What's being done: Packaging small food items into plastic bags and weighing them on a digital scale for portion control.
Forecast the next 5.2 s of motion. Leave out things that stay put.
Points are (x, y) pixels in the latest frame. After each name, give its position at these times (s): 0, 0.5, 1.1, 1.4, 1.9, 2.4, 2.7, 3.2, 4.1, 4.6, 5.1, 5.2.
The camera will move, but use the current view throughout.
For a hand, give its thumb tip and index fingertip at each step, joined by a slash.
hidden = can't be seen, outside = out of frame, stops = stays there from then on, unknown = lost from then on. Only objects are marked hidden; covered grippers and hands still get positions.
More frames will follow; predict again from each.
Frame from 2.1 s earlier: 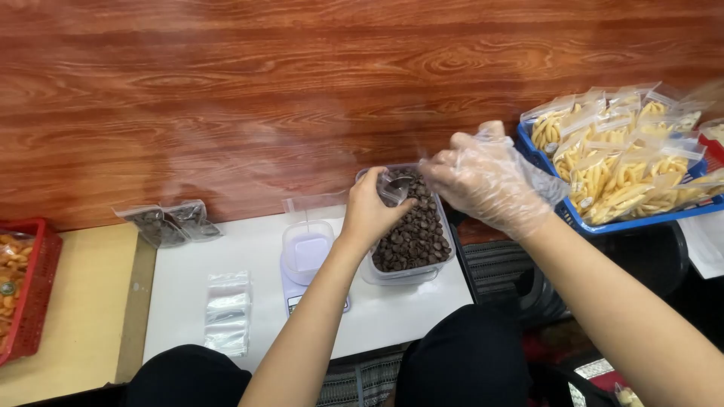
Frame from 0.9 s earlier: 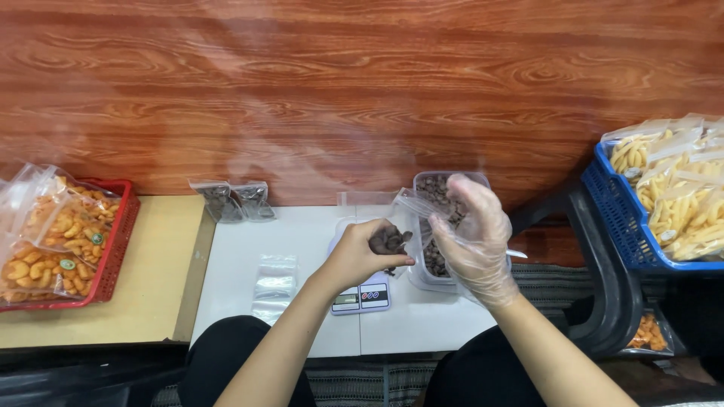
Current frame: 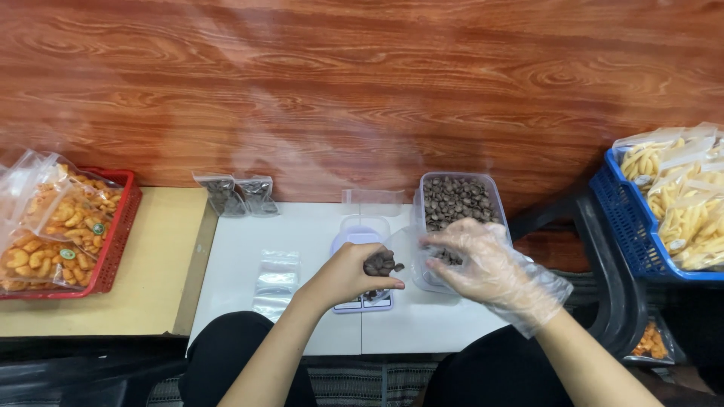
clear zip bag of chocolate chips: (391, 260) (389, 265) (385, 230) (378, 255) (382, 262) (383, 254) (382, 266) (378, 250) (381, 263) (384, 269) (400, 257) (408, 262)
left hand: (399, 285)/(390, 263) (394, 288)/(380, 255) (390, 243)/(372, 205) (386, 267)/(384, 243) (393, 270)/(391, 246) (393, 267)/(392, 239) (390, 277)/(395, 251) (382, 253)/(380, 241) (392, 272)/(391, 250) (392, 272)/(391, 256) (396, 268)/(400, 245) (404, 287)/(407, 257)
right hand: (428, 263)/(423, 243) (426, 260)/(413, 265) (396, 236)/(383, 232) (397, 301)/(381, 266) (407, 301)/(388, 265) (416, 265)/(397, 247) (397, 288)/(380, 264) (408, 248)/(400, 239) (410, 292)/(389, 283) (408, 298)/(387, 295) (437, 242)/(431, 230) (446, 249)/(436, 251)

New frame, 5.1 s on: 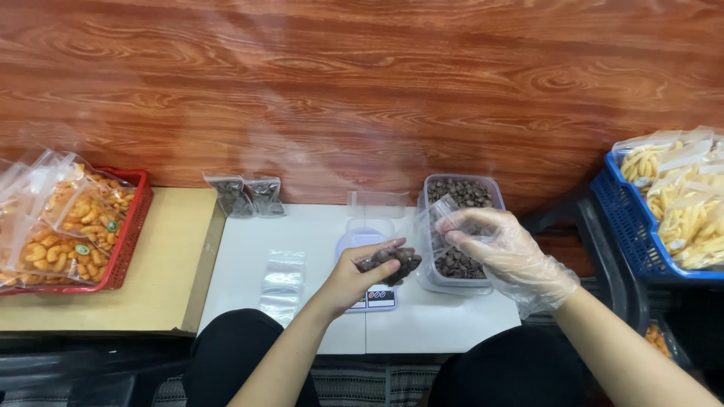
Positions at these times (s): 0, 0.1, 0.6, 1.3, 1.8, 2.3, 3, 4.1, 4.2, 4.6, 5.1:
clear zip bag of chocolate chips: (405, 253) (413, 258) (423, 250) (423, 253) (425, 248) (425, 236) (458, 213) (434, 242) (435, 242) (432, 244) (438, 225)
metal spoon: (481, 244) (481, 244) (481, 244) (490, 211) (470, 231) (475, 228) (508, 206) (483, 237) (482, 237) (475, 239) (498, 218)
left hand: (401, 264)/(405, 243) (409, 282)/(412, 254) (452, 255)/(441, 223) (452, 244)/(431, 228) (456, 234)/(433, 219) (455, 230)/(428, 207) (483, 229)/(466, 194) (465, 239)/(436, 221) (465, 239)/(437, 222) (460, 240)/(431, 221) (458, 236)/(442, 206)
right hand: (441, 238)/(435, 227) (450, 244)/(441, 245) (487, 223)/(478, 214) (496, 213)/(499, 217) (474, 233)/(473, 232) (478, 229)/(476, 226) (510, 201)/(509, 207) (491, 239)/(493, 237) (489, 239)/(491, 236) (471, 239)/(472, 236) (496, 217)/(497, 213)

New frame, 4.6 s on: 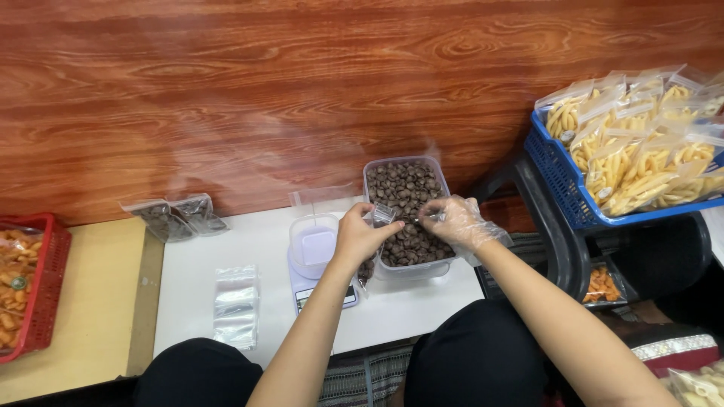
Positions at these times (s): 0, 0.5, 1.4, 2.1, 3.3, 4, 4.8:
clear zip bag of chocolate chips: (376, 234) (378, 214) (376, 188) (330, 267) (320, 284) (327, 283) (333, 284)
metal spoon: (421, 219) (436, 196) (440, 177) hidden (398, 226) stops
left hand: (402, 226)/(373, 209) (399, 222)/(379, 193) (401, 192)/(369, 161) (352, 261)/(371, 218) (345, 292)/(340, 270) (338, 316)/(336, 288) (348, 296)/(351, 278)
right hand: (418, 221)/(419, 216) (435, 195)/(438, 191) (456, 178)/(455, 174) (353, 257)/(362, 251) (335, 286)/(343, 297) (325, 264)/(339, 283) (341, 274)/(360, 287)

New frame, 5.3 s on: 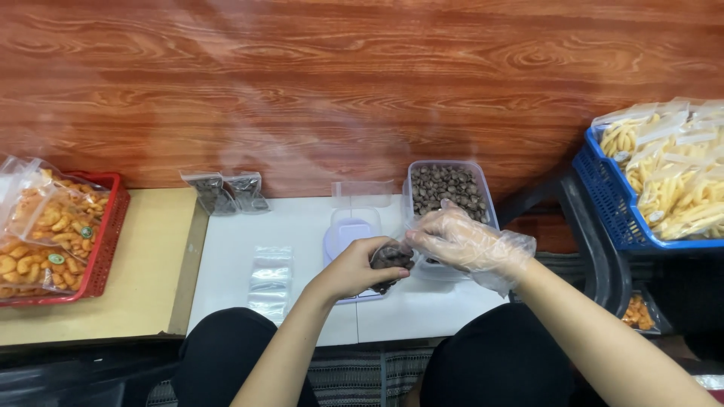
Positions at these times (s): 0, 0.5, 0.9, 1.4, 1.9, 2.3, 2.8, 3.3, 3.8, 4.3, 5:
clear zip bag of chocolate chips: (395, 258) (418, 258) (412, 218) (424, 221) (433, 219) (404, 236) (396, 251) (387, 251) (385, 258) (403, 260) (423, 246)
left hand: (408, 276)/(409, 253) (432, 285)/(426, 257) (408, 212)/(402, 215) (416, 217)/(399, 237) (417, 238)/(416, 222) (405, 244)/(394, 233) (389, 238)/(383, 251) (394, 257)/(386, 251) (396, 257)/(391, 255) (412, 299)/(407, 265) (427, 278)/(423, 252)
right hand: (400, 239)/(421, 258) (434, 243)/(437, 261) (413, 225)/(453, 173) (418, 230)/(420, 214) (410, 243)/(419, 213) (390, 254)/(393, 230) (403, 238)/(399, 238) (412, 234)/(418, 210) (406, 241)/(405, 230) (420, 246)/(406, 250) (451, 251)/(447, 258)

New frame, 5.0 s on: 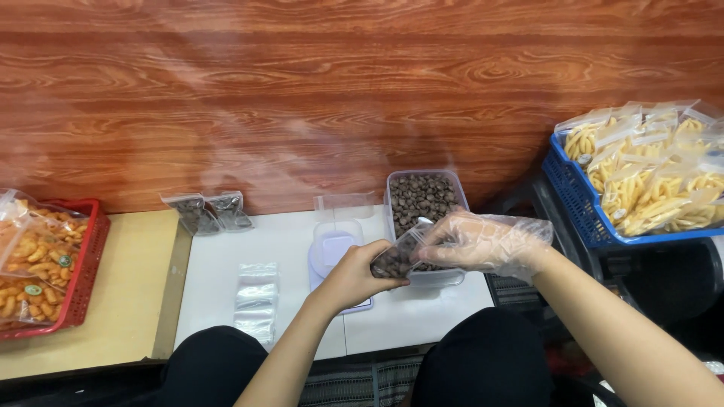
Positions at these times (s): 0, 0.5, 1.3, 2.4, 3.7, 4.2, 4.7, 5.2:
clear zip bag of chocolate chips: (399, 256) (403, 256) (394, 242) (397, 241) (398, 224) (400, 244) (397, 232) (424, 207)
metal spoon: (430, 223) (437, 222) (443, 222) (456, 231) (466, 188) (450, 229) (453, 216) (472, 188)
left hand: (404, 286)/(400, 261) (433, 256)/(441, 232) (425, 255)/(396, 226) (424, 245)/(397, 221) (426, 224)/(400, 204) (429, 247)/(402, 232) (420, 238)/(398, 216) (443, 223)/(422, 193)
right hand: (424, 259)/(422, 266) (423, 256)/(411, 257) (445, 228)/(448, 230) (458, 235)/(459, 232) (476, 190)/(487, 187) (449, 232)/(451, 229) (454, 221)/(459, 215) (471, 191)/(475, 184)

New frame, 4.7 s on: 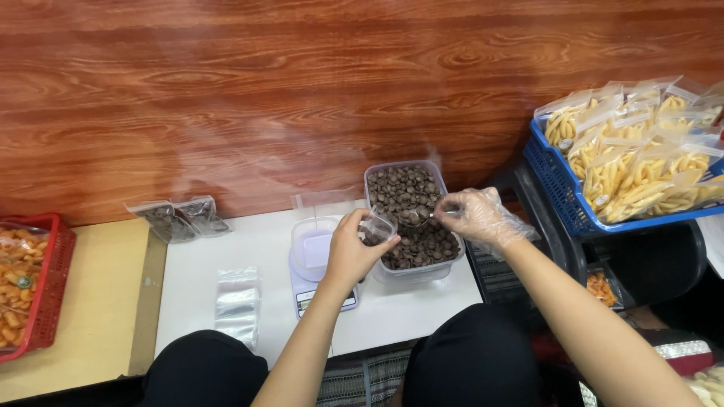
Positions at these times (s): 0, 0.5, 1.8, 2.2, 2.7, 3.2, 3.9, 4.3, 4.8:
clear zip bag of chocolate chips: (373, 233) (400, 206) (358, 265) (351, 252) (340, 255) (339, 252) (346, 254) (358, 254) (361, 243)
metal spoon: (430, 215) (443, 186) hidden hidden hidden hidden hidden hidden hidden
left hand: (397, 239)/(374, 216) (420, 221)/(398, 191) (379, 262)/(387, 234) (375, 260)/(367, 246) (365, 260)/(359, 243) (365, 251)/(362, 238) (379, 251)/(368, 240) (384, 264)/(377, 242) (387, 259)/(379, 228)
right hand: (433, 218)/(438, 211) (447, 187)/(451, 180) (379, 249)/(384, 245) (364, 260)/(363, 265) (353, 226)/(352, 248) (354, 227)/(385, 255) (358, 234)/(356, 244) (361, 229)/(356, 249) (375, 232)/(373, 234)

